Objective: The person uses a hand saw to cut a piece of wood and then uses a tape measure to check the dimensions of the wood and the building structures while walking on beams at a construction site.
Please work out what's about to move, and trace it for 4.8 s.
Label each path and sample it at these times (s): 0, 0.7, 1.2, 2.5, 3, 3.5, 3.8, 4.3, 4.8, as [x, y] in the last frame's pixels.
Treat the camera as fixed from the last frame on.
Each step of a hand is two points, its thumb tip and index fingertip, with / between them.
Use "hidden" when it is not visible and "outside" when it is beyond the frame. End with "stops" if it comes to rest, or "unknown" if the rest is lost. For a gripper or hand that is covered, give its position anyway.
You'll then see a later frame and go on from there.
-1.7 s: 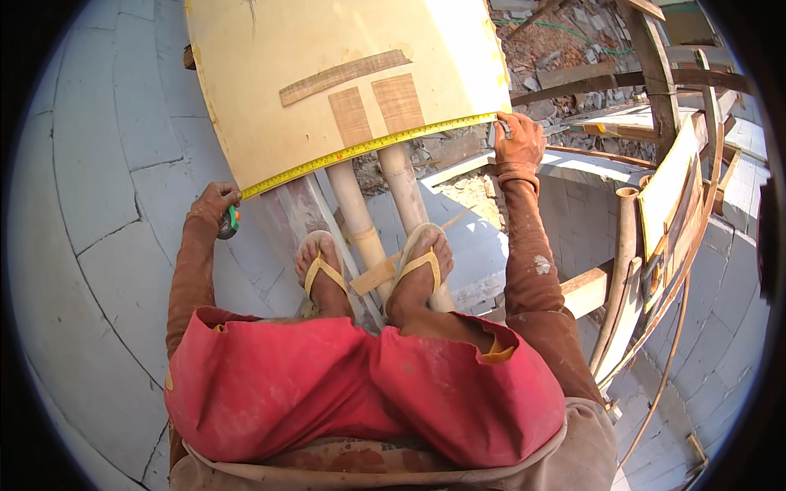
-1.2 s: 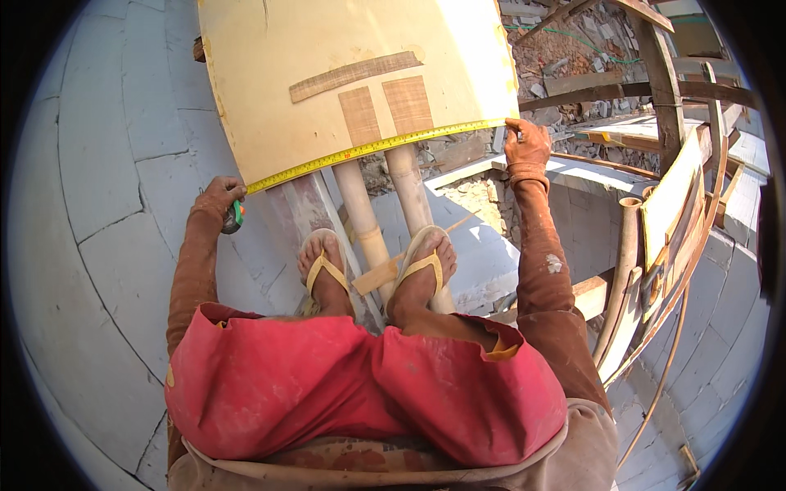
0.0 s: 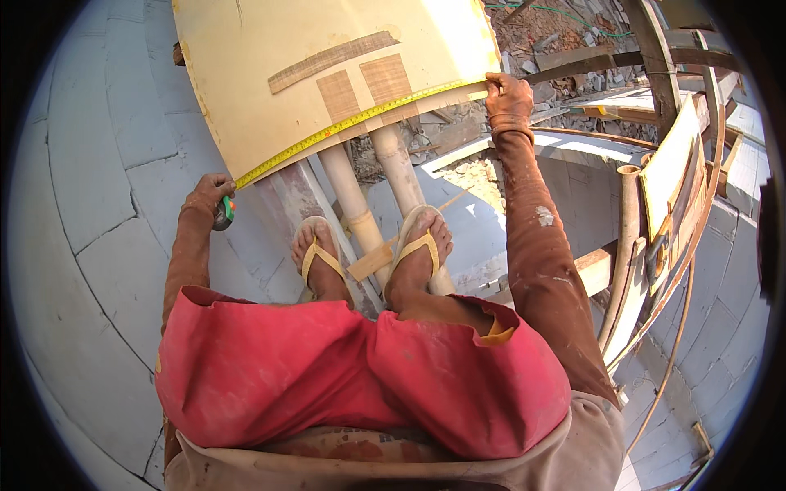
green tape measure: [224, 212] [206, 179] [226, 219] [177, 60] [173, 61] [165, 58] stops
large plywood sheet: [327, 34] [328, 37] [333, 55] [335, 72] stops
left hand: [233, 187]/[232, 191] [212, 147]/[211, 140] [228, 184]/[233, 188] [183, 34]/[183, 34] [186, 35]/[188, 35] [180, 40]/[182, 43] [178, 43]/[180, 46] stops
right hand: [490, 88]/[490, 79] [480, 23]/[484, 14] [491, 85]/[494, 78] outside outside outside outside stops

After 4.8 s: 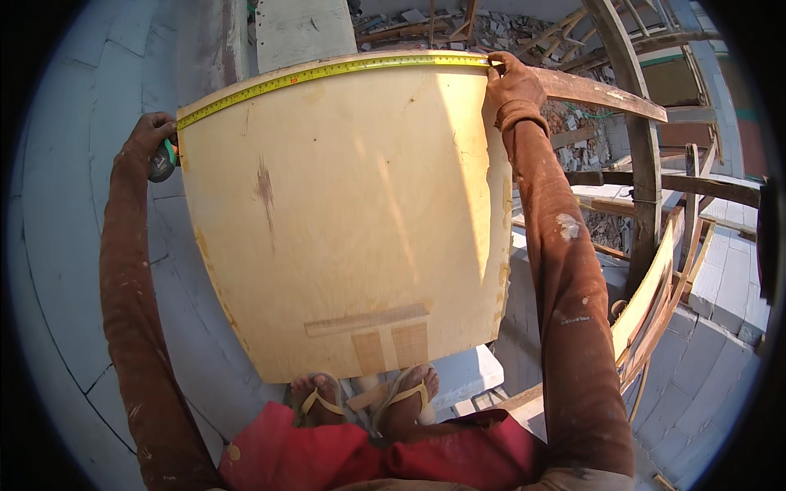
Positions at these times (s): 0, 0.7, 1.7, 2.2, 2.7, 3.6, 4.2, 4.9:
green tape measure: [162, 160] [163, 160] [169, 158] [162, 158] [228, 335] [284, 354] [302, 411] [442, 374]
left hand: [175, 122]/[174, 127] [177, 124]/[177, 129] [179, 121]/[178, 127] [171, 116]/[170, 121] [251, 315]/[259, 276] [310, 335]/[326, 303] [306, 365]/[313, 347] [468, 329]/[457, 343]
right hand: [493, 66]/[494, 56] [490, 64]/[491, 55] [496, 69]/[495, 61] [499, 61]/[499, 53] [556, 226]/[554, 207] [565, 296]/[562, 298] [629, 340]/[629, 333] [476, 357]/[442, 336]

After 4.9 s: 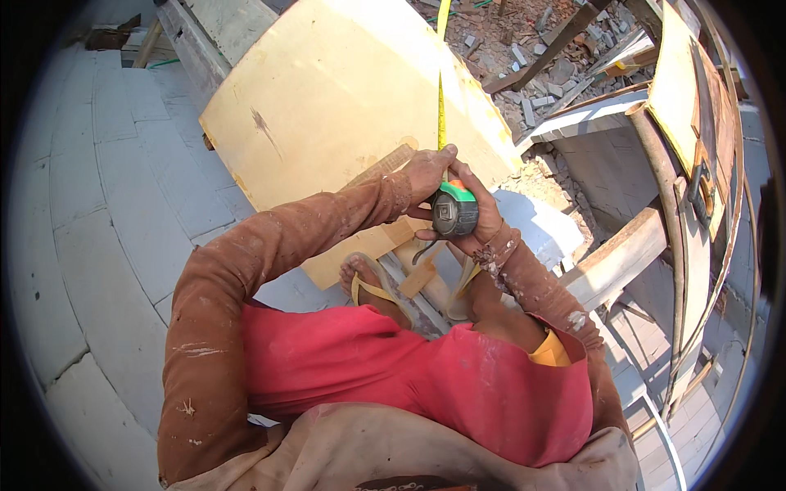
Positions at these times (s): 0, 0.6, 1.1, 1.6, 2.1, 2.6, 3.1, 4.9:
green tape measure: [453, 210] [584, 336] [542, 247] [535, 255] [657, 290] [557, 216] [643, 249] [648, 252]
left hand: [453, 148]/[462, 175] outside [416, 123]/[425, 92] outside [204, 10]/[216, 4] [421, 160]/[396, 125] [441, 198]/[448, 171] [297, 137]/[298, 124]
right hand: [466, 169]/[435, 169] [584, 330]/[565, 315] [539, 243]/[517, 200] [530, 289]/[510, 233] [646, 308]/[631, 261] [559, 231]/[564, 177] [627, 246]/[658, 239] [708, 289]/[709, 304]

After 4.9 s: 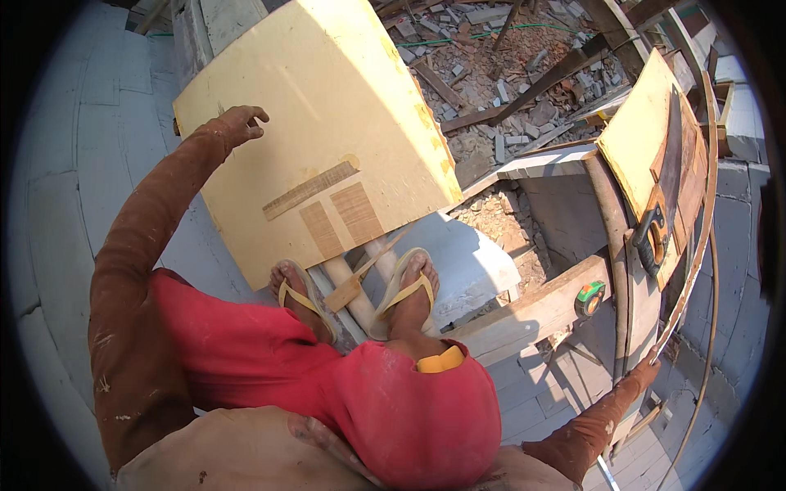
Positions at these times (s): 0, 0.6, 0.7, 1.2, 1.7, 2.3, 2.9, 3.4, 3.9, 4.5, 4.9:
long thin wooden strip: [707, 221] [658, 241] [670, 256] [745, 300] [418, 22] [356, 41] [402, 90] [412, 104] [421, 109] [412, 103] [420, 105]
left hand: [259, 132]/[264, 120] [362, 72]/[366, 67] [364, 80]/[370, 73] [388, 80]/[395, 74] outside [341, 10]/[345, 9] [353, 9]/[348, 7] [362, 20]/[348, 17] [361, 28]/[361, 19] [349, 24]/[346, 13] [371, 16]/[353, 19]
right hand: [655, 344]/[656, 358] [573, 345]/[558, 346] [573, 347]/[560, 349] [534, 355]/[534, 358] [422, 228]/[429, 210] [405, 197]/[426, 168] [443, 227]/[460, 215] [454, 230]/[460, 215] stops

